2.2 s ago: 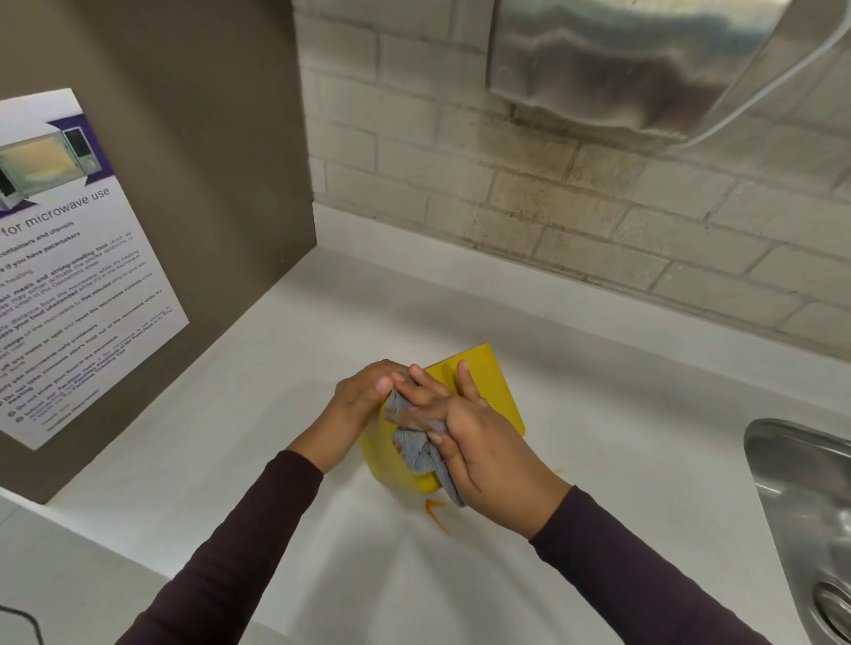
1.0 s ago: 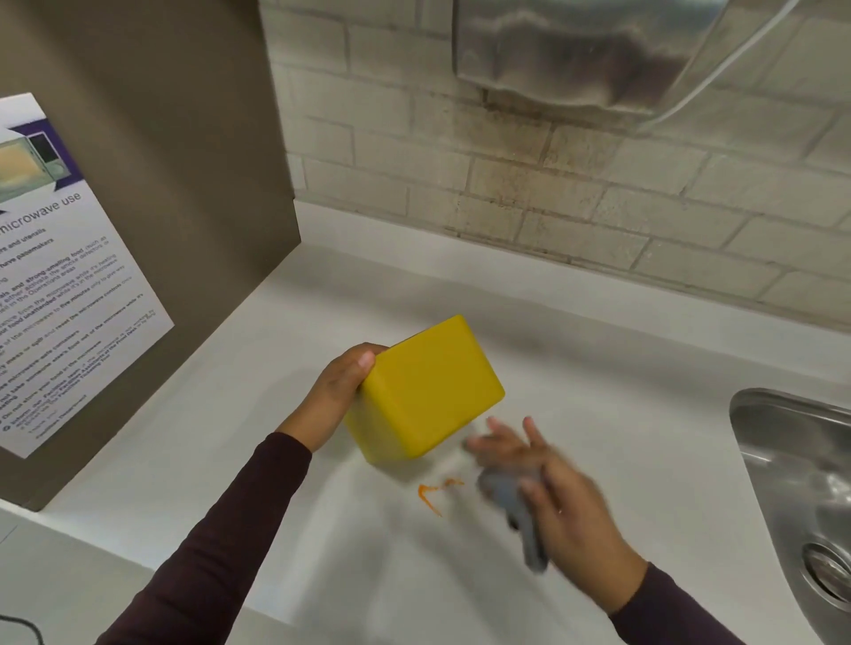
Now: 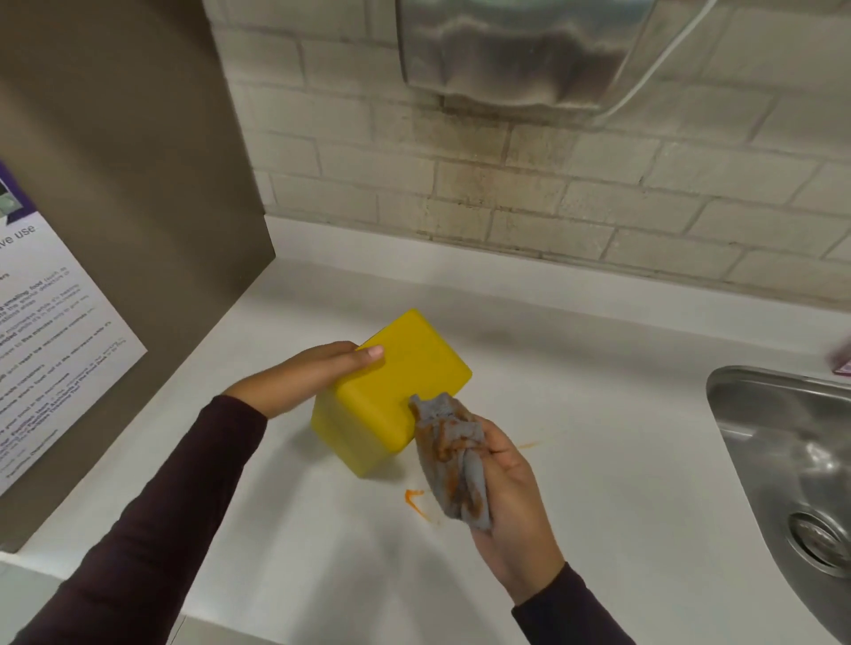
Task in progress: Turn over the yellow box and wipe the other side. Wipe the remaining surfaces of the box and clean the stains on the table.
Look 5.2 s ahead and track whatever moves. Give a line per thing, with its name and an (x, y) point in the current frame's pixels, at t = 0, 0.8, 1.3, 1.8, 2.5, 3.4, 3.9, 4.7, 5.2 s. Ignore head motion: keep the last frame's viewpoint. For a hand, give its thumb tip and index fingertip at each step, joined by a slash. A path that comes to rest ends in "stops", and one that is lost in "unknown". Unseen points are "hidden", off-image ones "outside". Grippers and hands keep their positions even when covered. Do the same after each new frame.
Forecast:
yellow tissue box: (388, 391) (407, 386) (405, 387) (408, 388) (402, 388) (402, 386) (413, 392) (358, 456) (342, 454)
gray cleaning cloth: (452, 459) (599, 462) (556, 536) (547, 541) (652, 520) (521, 521) (508, 533) (486, 428) (437, 416)
left hand: (386, 350)/(390, 363) (402, 341)/(400, 361) (404, 341)/(403, 356) (403, 337)/(402, 357) (395, 332)/(397, 352) (394, 334)/(399, 352) (401, 354)/(413, 368) (282, 472)/(309, 434) (258, 490)/(305, 438)
right hand: (460, 437)/(440, 417) (629, 424)/(609, 429) (617, 494)/(647, 483) (592, 491)/(590, 502) (690, 407)/(684, 413) (544, 449)/(538, 456) (502, 554)/(505, 507) (509, 416)/(502, 402) (441, 415)/(449, 384)

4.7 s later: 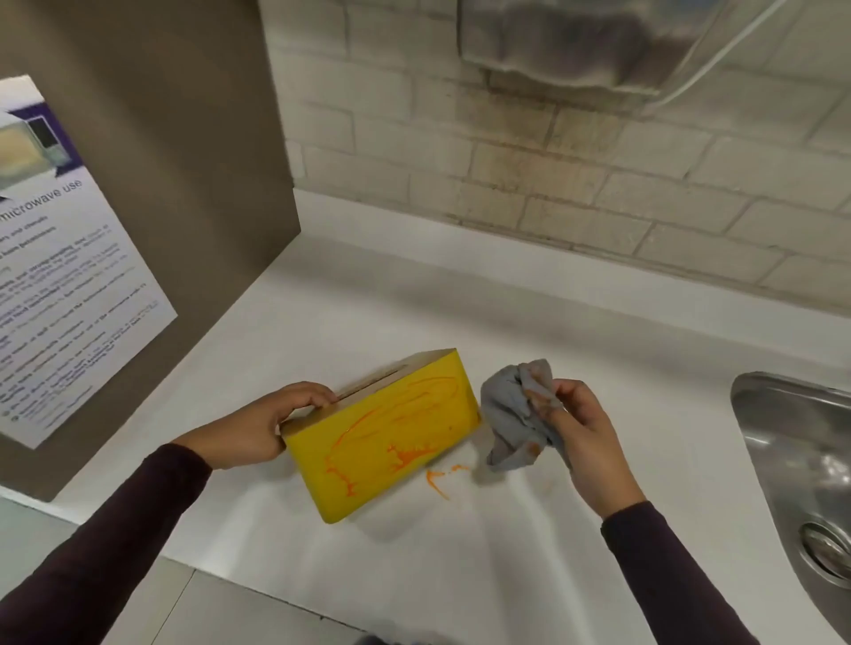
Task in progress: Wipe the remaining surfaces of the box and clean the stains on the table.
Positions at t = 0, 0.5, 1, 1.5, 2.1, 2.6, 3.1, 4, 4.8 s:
yellow tissue box: (384, 434) (370, 430) (366, 418) (365, 412) (363, 408) (365, 410) (366, 405) (368, 401) (369, 397)
gray cleaning cloth: (519, 414) (469, 398) (452, 371) (446, 395) (447, 372) (430, 365) (406, 376) (391, 373) (408, 392)
left hand: (310, 444)/(338, 409) (287, 459)/(334, 412) (320, 414)/(332, 392) (301, 397)/(323, 384) (302, 395)/(324, 384) stops
right hand: (540, 404)/(535, 389) (471, 398)/(482, 367) (457, 382)/(456, 343) (453, 395)/(444, 364) (450, 362)/(446, 350) (439, 355)/(428, 329) (417, 376)/(401, 352) (403, 373)/(385, 340) (422, 388)/(405, 357)

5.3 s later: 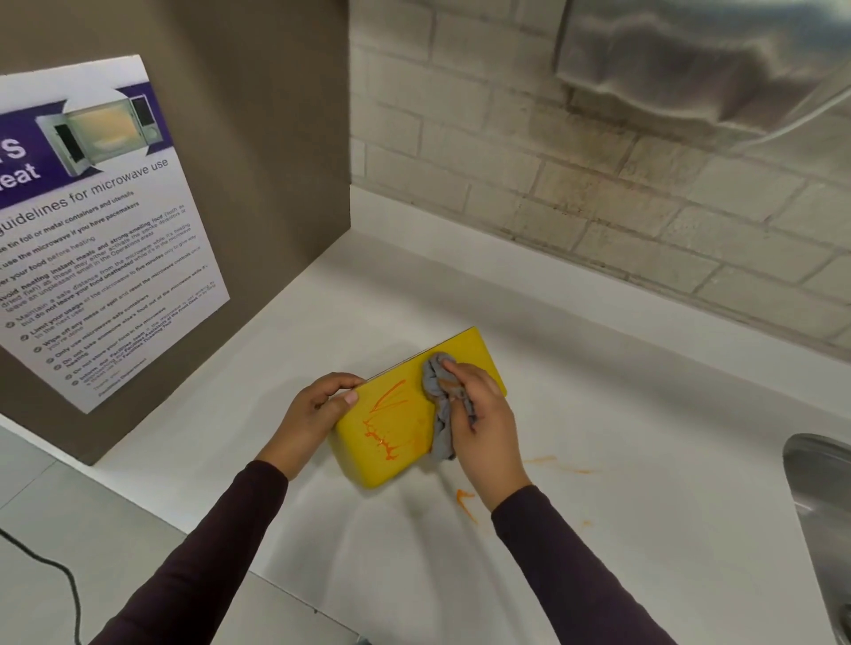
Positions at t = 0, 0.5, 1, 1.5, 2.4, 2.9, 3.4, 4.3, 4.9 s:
yellow tissue box: (416, 408) (417, 405) (421, 403) (421, 405) (419, 405) (421, 411) (422, 407) (435, 421) (437, 415)
gray cleaning cloth: (443, 402) (420, 401) (399, 414) (383, 415) (451, 498) (511, 437) (438, 503) (518, 515) (564, 546)
left hand: (355, 394)/(371, 387) (356, 392)/(371, 385) (360, 396)/(372, 385) (360, 393)/(375, 384) (359, 392)/(372, 385) (365, 405)/(377, 391) (367, 403)/(374, 390) (404, 453)/(391, 418) (482, 495)/(442, 432)
right hand: (456, 394)/(443, 360) (440, 406)/(412, 374) (420, 421)/(393, 389) (408, 423)/(375, 389) (492, 492)/(444, 482) (526, 423)/(509, 395) (454, 482)/(424, 458) (528, 489)/(516, 469) (581, 519)/(570, 502)

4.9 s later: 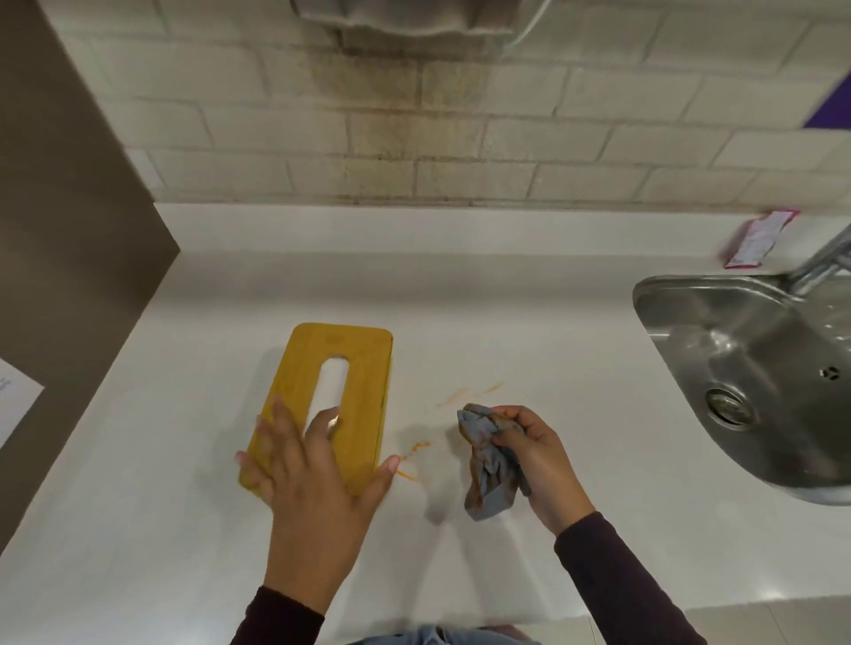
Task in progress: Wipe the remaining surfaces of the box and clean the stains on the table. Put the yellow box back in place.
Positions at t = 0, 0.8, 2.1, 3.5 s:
yellow tissue box: (326, 406) (411, 419) (331, 408) (590, 286)
gray cleaning cloth: (489, 461) (766, 473) hidden hidden
left hand: (395, 458)/(342, 418) (682, 451)/(690, 454) (376, 474)/(260, 426) (533, 278)/(503, 253)
right hand: (495, 433)/(482, 422) (778, 490)/(763, 478) (381, 424)/(343, 377) (602, 322)/(597, 289)

